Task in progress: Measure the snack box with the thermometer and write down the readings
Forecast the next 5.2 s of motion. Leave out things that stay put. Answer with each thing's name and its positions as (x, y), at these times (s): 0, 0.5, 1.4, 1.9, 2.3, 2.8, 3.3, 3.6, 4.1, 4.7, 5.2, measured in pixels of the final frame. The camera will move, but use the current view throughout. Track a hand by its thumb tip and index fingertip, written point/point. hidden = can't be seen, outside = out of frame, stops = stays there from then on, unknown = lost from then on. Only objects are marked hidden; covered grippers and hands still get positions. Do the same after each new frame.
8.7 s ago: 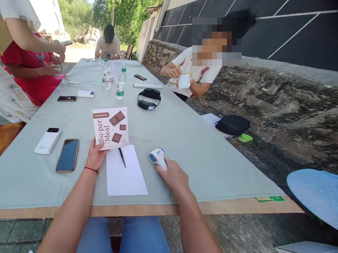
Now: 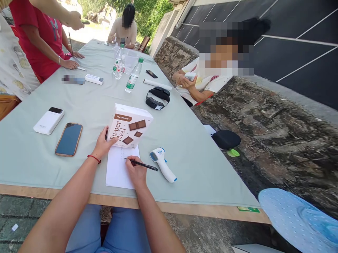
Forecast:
white and blue infrared thermometer: (162, 164) (162, 164) (158, 157) (150, 122) (144, 128) (140, 128) (138, 129) stops
black pen: (142, 164) (149, 165) (139, 155) stops
right hand: (128, 160)/(126, 160) (133, 157)/(132, 158) (155, 162)/(161, 160) (134, 131)/(130, 134) (125, 136)/(124, 141) (124, 135)/(121, 137) (123, 136)/(122, 139) stops

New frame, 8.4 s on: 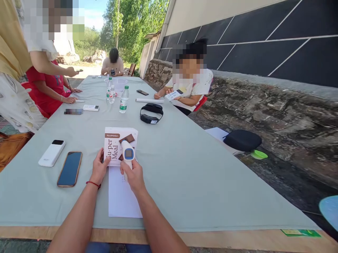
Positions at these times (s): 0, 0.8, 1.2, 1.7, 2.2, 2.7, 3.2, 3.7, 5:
Super Meal snack box: (120, 146) (121, 145) (121, 145) (119, 145) (116, 143) (116, 142) (106, 139) (110, 140) (112, 141)
white and blue infrared thermometer: (128, 155) (126, 179) (133, 190) (158, 171) (161, 168) (161, 166) (165, 176) stops
black pen: (139, 174) (139, 174) (139, 174) (139, 174) (139, 174) (139, 174) (138, 164) (145, 187) (133, 187)
left hand: (110, 156)/(104, 147) (110, 156)/(104, 147) (110, 155)/(105, 146) (109, 154)/(104, 145) (108, 154)/(101, 145) (108, 153)/(101, 145) (101, 151)/(93, 145) (103, 151)/(96, 142) (104, 153)/(97, 143)
right hand: (121, 161)/(123, 165) (118, 185)/(121, 189) (120, 198)/(121, 198) (158, 178)/(158, 172) (160, 173)/(164, 169) (151, 173)/(151, 169) (145, 173)/(145, 176) (132, 180)/(133, 179) (128, 184)/(128, 185)

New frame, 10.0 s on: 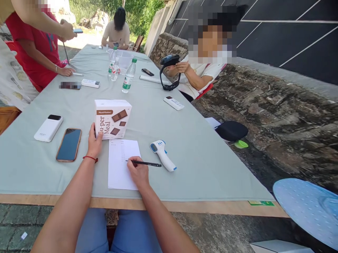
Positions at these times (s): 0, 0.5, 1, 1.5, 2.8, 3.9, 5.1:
Super Meal snack box: (112, 119) (112, 120) (112, 119) (112, 119) (109, 120) (115, 123) (119, 125)
white and blue infrared thermometer: (163, 155) (163, 155) (163, 155) (163, 155) (163, 155) (160, 131) (131, 134)
black pen: (144, 163) (143, 163) (142, 163) (143, 163) (133, 150) (131, 157) hidden
left hand: (103, 132)/(95, 122) (103, 131)/(95, 121) (103, 131)/(95, 122) (103, 132)/(95, 122) (101, 130)/(94, 123) (104, 130)/(103, 125) (106, 132)/(104, 125)
right hand: (130, 161)/(128, 162) (129, 161)/(128, 162) (129, 162)/(128, 163) (129, 161)/(128, 162) (134, 160)/(133, 158) (146, 137)/(146, 139) (122, 140)/(121, 144)

